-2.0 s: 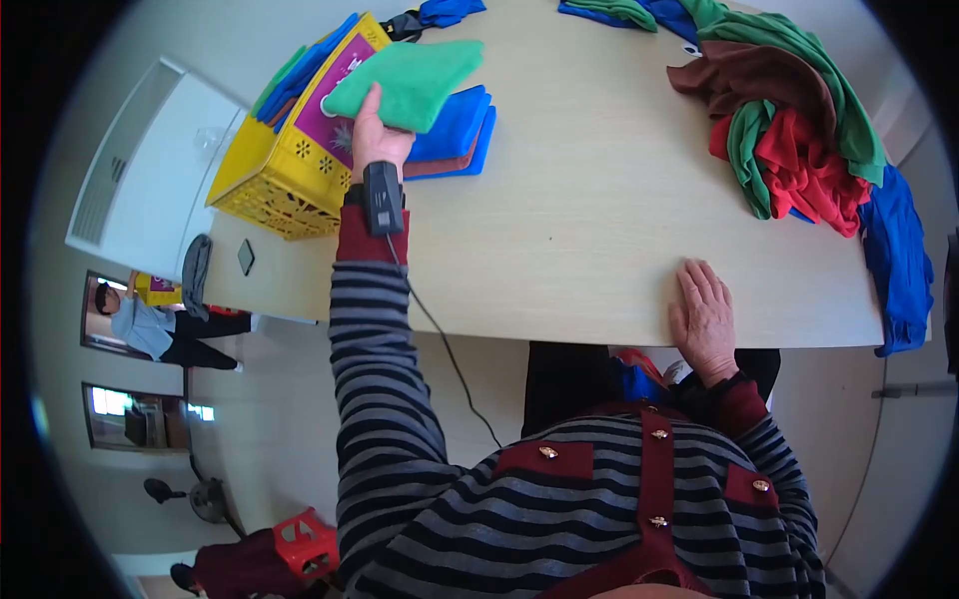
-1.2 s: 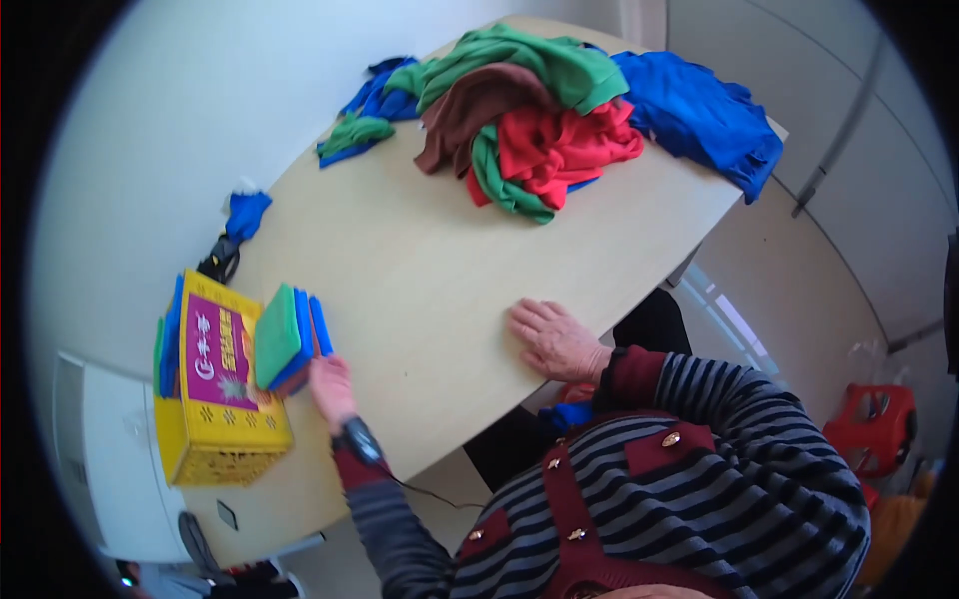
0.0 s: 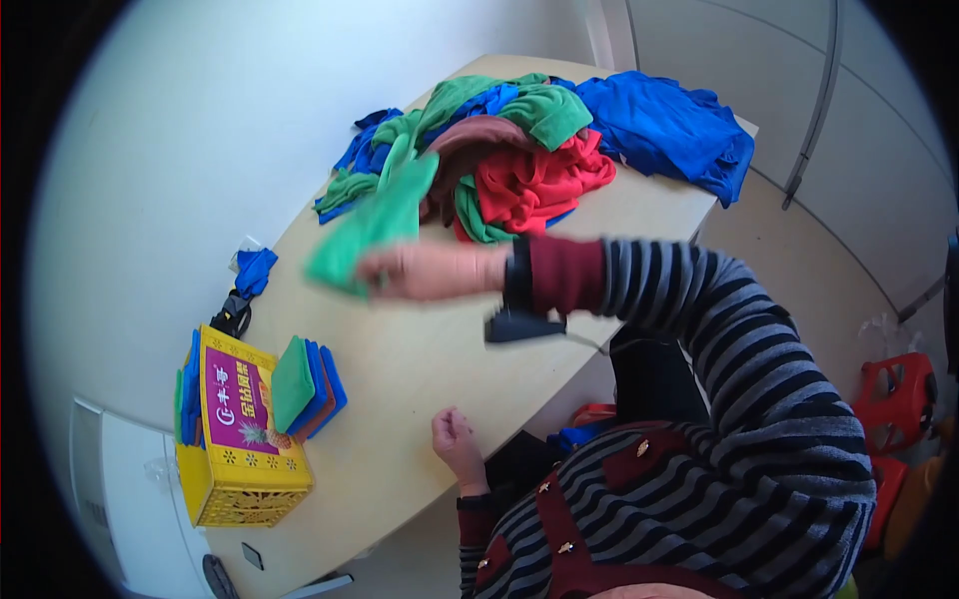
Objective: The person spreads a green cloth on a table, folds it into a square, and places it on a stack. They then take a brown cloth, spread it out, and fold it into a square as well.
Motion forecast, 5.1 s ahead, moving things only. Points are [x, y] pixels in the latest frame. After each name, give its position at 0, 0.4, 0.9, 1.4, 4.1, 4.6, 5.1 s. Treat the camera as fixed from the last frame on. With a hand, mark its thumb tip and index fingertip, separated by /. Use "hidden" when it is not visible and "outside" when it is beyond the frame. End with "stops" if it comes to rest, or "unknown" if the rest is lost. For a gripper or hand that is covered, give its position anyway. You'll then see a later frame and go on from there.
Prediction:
green cloth: [381, 217] [418, 375] [419, 372] [419, 366] [386, 272] [453, 410] [454, 384]
left hand: [458, 413]/[460, 413] [439, 432]/[421, 421] [444, 422]/[407, 403] [468, 417]/[458, 409] unknown
right hand: [374, 300]/[364, 288] [498, 456]/[497, 455] [503, 435]/[483, 428] [481, 402]/[482, 411] [448, 107]/[419, 98] [492, 393]/[507, 395] [482, 309]/[495, 314]

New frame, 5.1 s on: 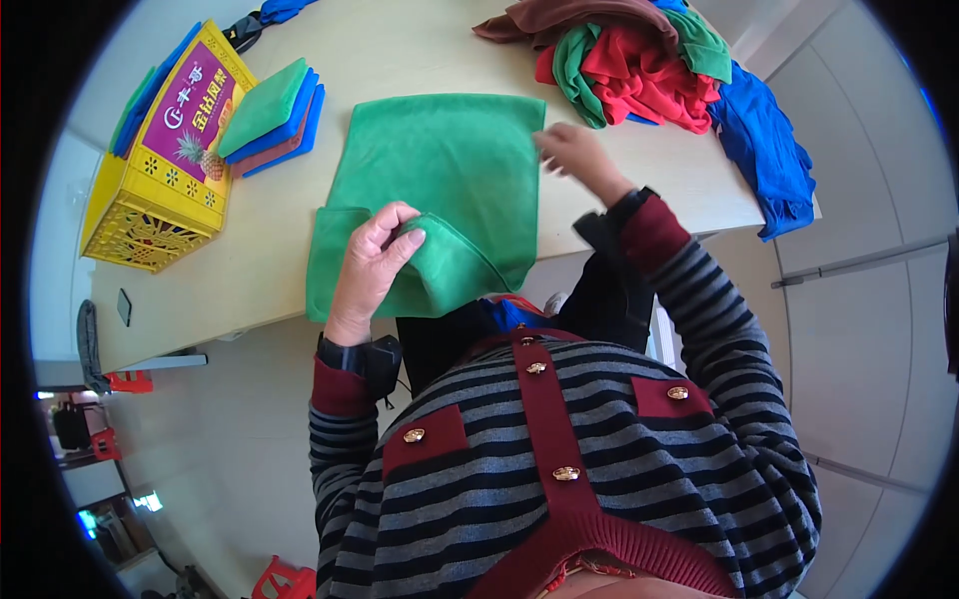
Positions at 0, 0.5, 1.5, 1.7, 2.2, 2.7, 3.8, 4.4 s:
green cloth: [435, 195] [422, 199] [429, 238] [434, 239] [420, 250] [431, 239] [438, 38] [462, 177]
left hand: [422, 241]/[422, 226] [424, 270]/[421, 254] [436, 178]/[424, 175] [436, 174]/[424, 173] [440, 196]/[422, 197] [330, 257]/[322, 254] [264, 55]/[272, 43] [350, 238]/[340, 245]
right hand: [528, 138]/[532, 153] [540, 92]/[527, 99] [449, 158]/[447, 163] [449, 166]/[445, 169] [463, 190]/[461, 183] [537, 257]/[535, 250] [641, 98]/[634, 80] [581, 223]/[577, 212]

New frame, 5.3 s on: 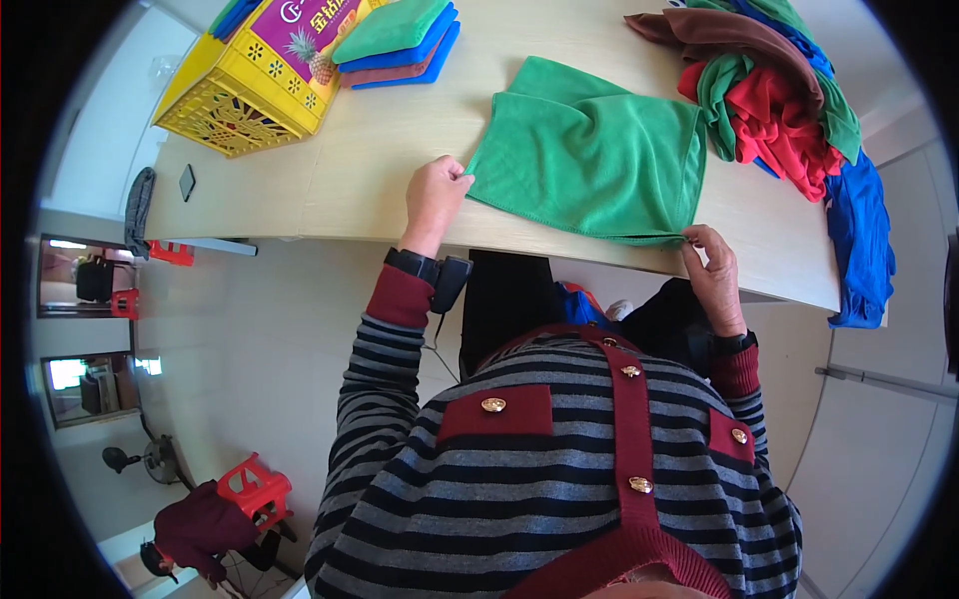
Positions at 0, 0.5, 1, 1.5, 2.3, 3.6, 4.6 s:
green cloth: [589, 157] [583, 141] [567, 131] [598, 86] [655, 110] [567, 149] [562, 158]
left hand: [466, 178]/[456, 170] [477, 205]/[469, 180] [462, 174]/[460, 170] outside [358, 60]/[362, 6] [425, 222]/[430, 213] [529, 130]/[521, 98]
right hand: [686, 246]/[686, 233] [694, 227]/[694, 219] [722, 170]/[721, 166] [872, 75]/[860, 54] [846, 83]/[825, 50] [677, 240]/[673, 229] [600, 137]/[618, 106]

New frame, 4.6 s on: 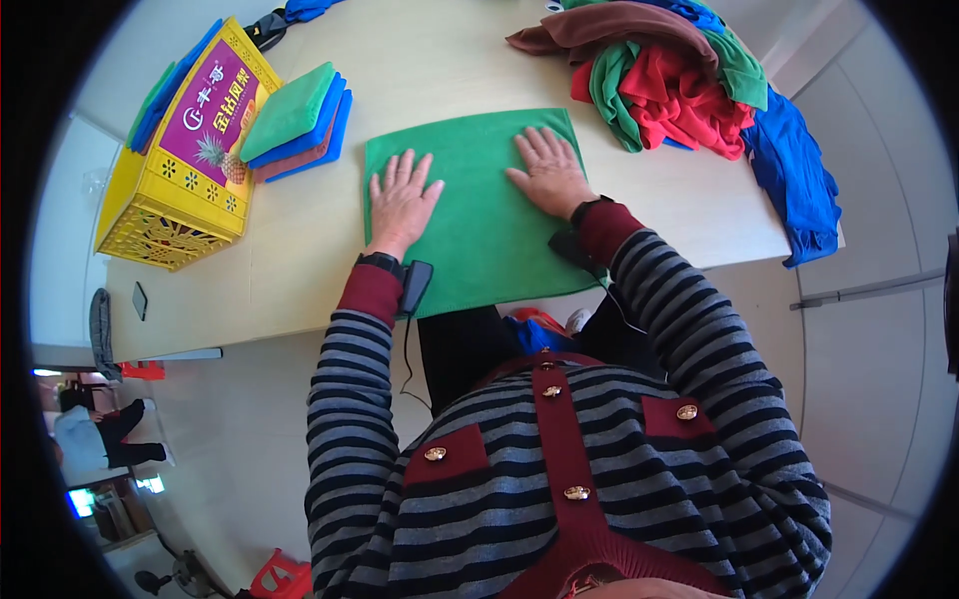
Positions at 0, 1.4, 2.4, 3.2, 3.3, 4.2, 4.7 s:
green cloth: [479, 210] [479, 210] [474, 247] [470, 211] [472, 208] [473, 219] [471, 217]
left hand: [440, 189]/[425, 158] [458, 247]/[446, 211] [386, 336]/[384, 326] [368, 218]/[350, 205] [370, 231]/[347, 215] stops
right hand: [508, 176]/[519, 139] [485, 248]/[484, 204] [595, 293]/[582, 272] [565, 173]/[574, 169] [570, 181]/[581, 173] [584, 202]/[591, 200] [479, 222]/[485, 185]

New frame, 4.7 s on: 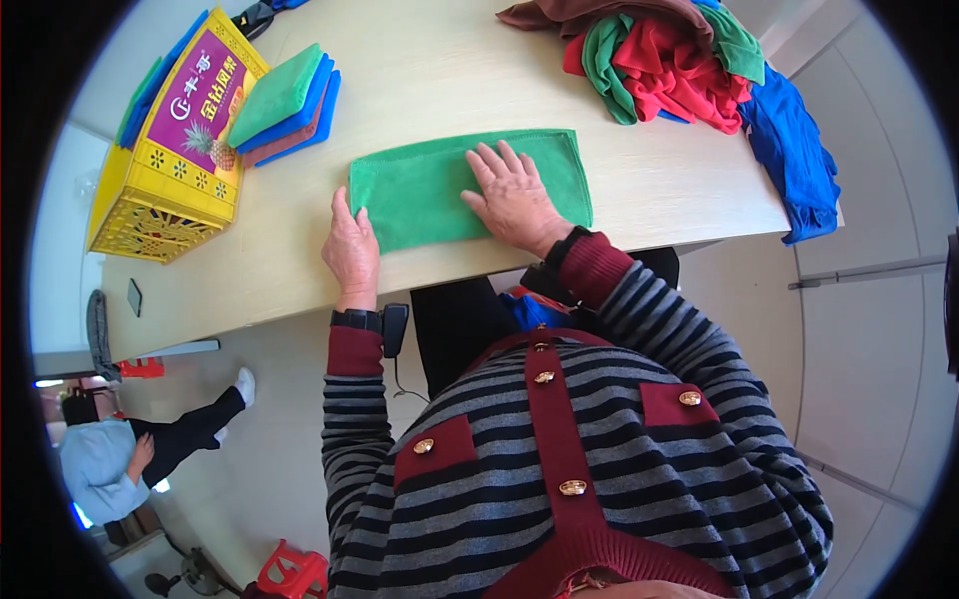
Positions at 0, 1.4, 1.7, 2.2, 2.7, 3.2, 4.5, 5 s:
green cloth: [468, 187] [468, 187] [468, 187] [468, 187] [463, 190] [459, 199] [520, 184] [528, 179]
left hand: [362, 210]/[342, 188] [385, 210]/[366, 182] [408, 196]/[395, 161] [402, 187]/[381, 157] [388, 201]/[368, 200] [375, 207]/[379, 198] [515, 150]/[502, 153] [553, 169]/[534, 162]
right hand: [474, 192]/[479, 154] [537, 170]/[545, 136] [516, 181]/[523, 143] [501, 174]/[508, 137] [559, 170]/[566, 137] [537, 168]/[543, 133] [480, 288]/[473, 258] [489, 285]/[479, 269]

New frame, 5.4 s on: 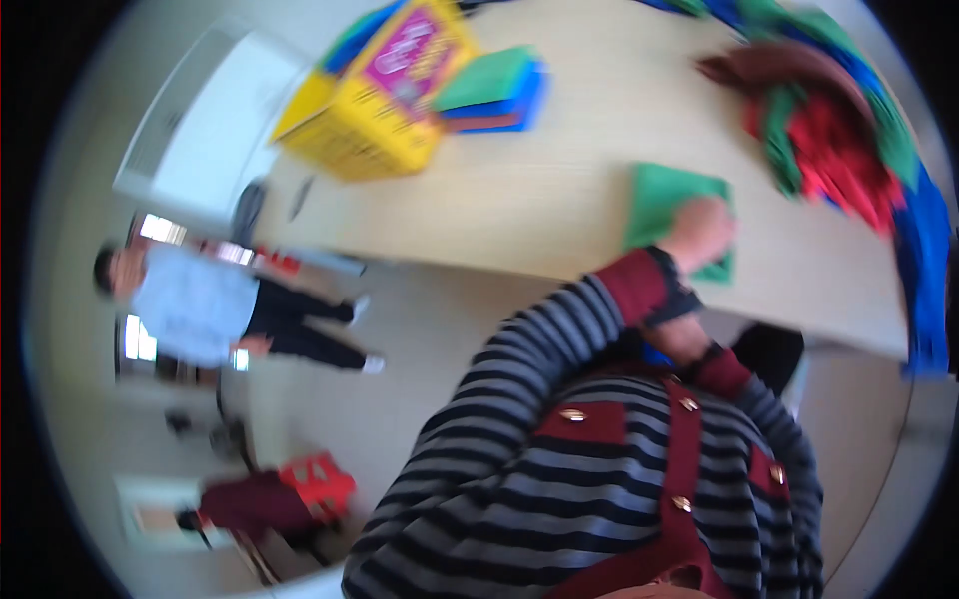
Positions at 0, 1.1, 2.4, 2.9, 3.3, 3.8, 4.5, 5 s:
green cloth: [679, 220] [618, 222] stops
left hand: [734, 225]/[715, 229] [667, 238]/[658, 200] [684, 235]/[675, 197] [687, 229]/[676, 191] [691, 223]/[676, 187] [684, 235]/[668, 196] [669, 247]/[656, 207] [619, 274]/[608, 241]
right hand: [634, 305]/[626, 278] [657, 222]/[661, 189] [688, 219]/[692, 188] [699, 218]/[705, 187] [697, 219]/[699, 186] unknown

